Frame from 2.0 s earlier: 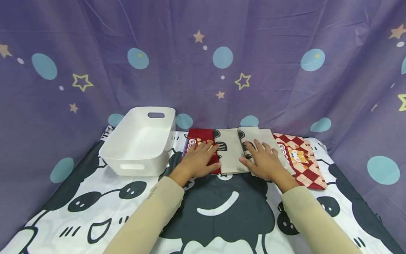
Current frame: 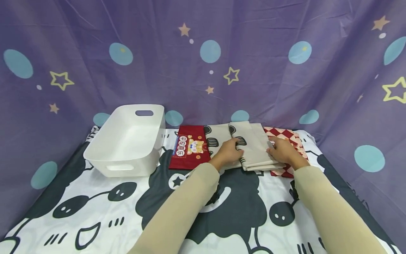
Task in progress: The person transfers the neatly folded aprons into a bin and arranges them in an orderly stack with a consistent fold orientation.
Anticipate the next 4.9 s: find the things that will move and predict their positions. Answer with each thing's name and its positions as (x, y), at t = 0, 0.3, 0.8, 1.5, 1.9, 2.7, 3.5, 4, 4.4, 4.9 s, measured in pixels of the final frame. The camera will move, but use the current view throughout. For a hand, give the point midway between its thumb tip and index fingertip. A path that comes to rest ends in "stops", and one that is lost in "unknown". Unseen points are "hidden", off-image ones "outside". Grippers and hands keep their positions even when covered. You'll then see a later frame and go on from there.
folded beige apron with black utensil print: (253, 145) (253, 145) (255, 145) (258, 139) (257, 135) (251, 130) (236, 128) (226, 129) (220, 129) (213, 127)
left hand: (236, 144) (234, 143) (236, 145) (238, 138) (237, 134) (230, 129) (215, 129) (204, 129) (198, 130) (191, 128)
right hand: (263, 144) (264, 146) (266, 147) (267, 139) (267, 135) (261, 132) (248, 130) (237, 131) (231, 131) (225, 128)

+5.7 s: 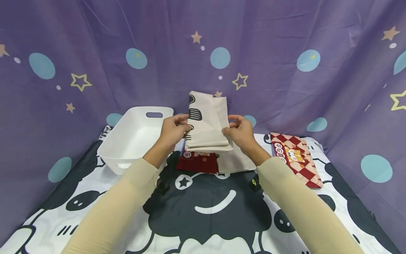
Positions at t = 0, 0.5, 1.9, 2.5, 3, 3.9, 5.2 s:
folded beige apron with black utensil print: (209, 121) (197, 119) (165, 119) (151, 122) (146, 125) (143, 135) (143, 143)
left hand: (186, 121) (173, 118) (143, 119) (129, 122) (124, 125) (122, 127) (143, 126)
right hand: (221, 124) (208, 120) (180, 119) (166, 125) (159, 131) (158, 133) (178, 128)

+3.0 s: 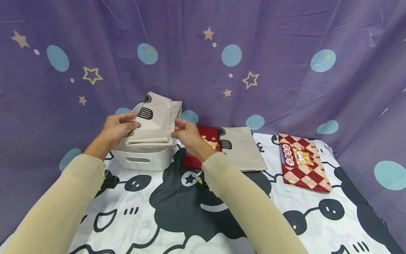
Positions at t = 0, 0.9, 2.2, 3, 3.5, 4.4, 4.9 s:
folded beige apron with black utensil print: (155, 120) (152, 130) (152, 138) stops
left hand: (133, 120) (132, 121) (152, 121) (185, 127) (206, 137) (217, 146) (218, 149)
right hand: (168, 126) (166, 129) (186, 125) (216, 130) (238, 136) (252, 141) (253, 146)

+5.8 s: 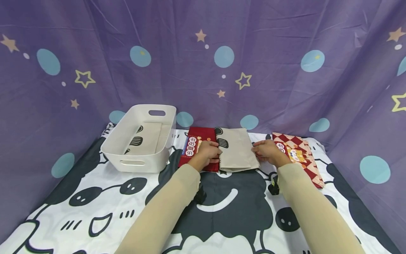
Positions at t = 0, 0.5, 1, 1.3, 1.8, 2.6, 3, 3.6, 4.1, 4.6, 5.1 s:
folded beige apron with black utensil print: (237, 150) (237, 148) (238, 146) (236, 144) (233, 139) (228, 134) (225, 132) (220, 128) (212, 125) (204, 123) (196, 122)
left hand: (216, 149) (217, 149) (217, 147) (215, 144) (211, 140) (206, 135) (203, 132) (197, 127) (188, 124) (180, 122) (171, 121)
right hand: (247, 148) (246, 146) (247, 142) (247, 140) (244, 136) (241, 132) (239, 129) (234, 124) (227, 122) (220, 121) (211, 120)

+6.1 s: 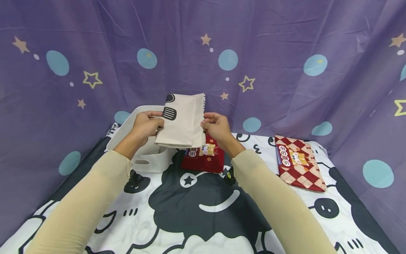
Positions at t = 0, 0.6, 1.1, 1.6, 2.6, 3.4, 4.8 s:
folded beige apron with black utensil print: (182, 121) (172, 119) (163, 120) (156, 121) (149, 125) (150, 139) (150, 139)
left hand: (157, 119) (148, 117) (142, 119) (136, 121) (129, 122) (129, 121) (154, 125)
right hand: (197, 119) (186, 118) (177, 120) (169, 124) (162, 129) (161, 129) (182, 128)

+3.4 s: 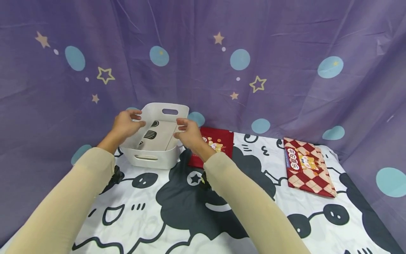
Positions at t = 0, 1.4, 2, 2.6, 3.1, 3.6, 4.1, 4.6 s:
left hand: (139, 117) (164, 122) (183, 120) (198, 125) (201, 130) (198, 138) (196, 141) (196, 147)
right hand: (170, 127) (191, 126) (204, 128) (212, 131) (218, 134) (219, 138) (221, 145) (223, 149)

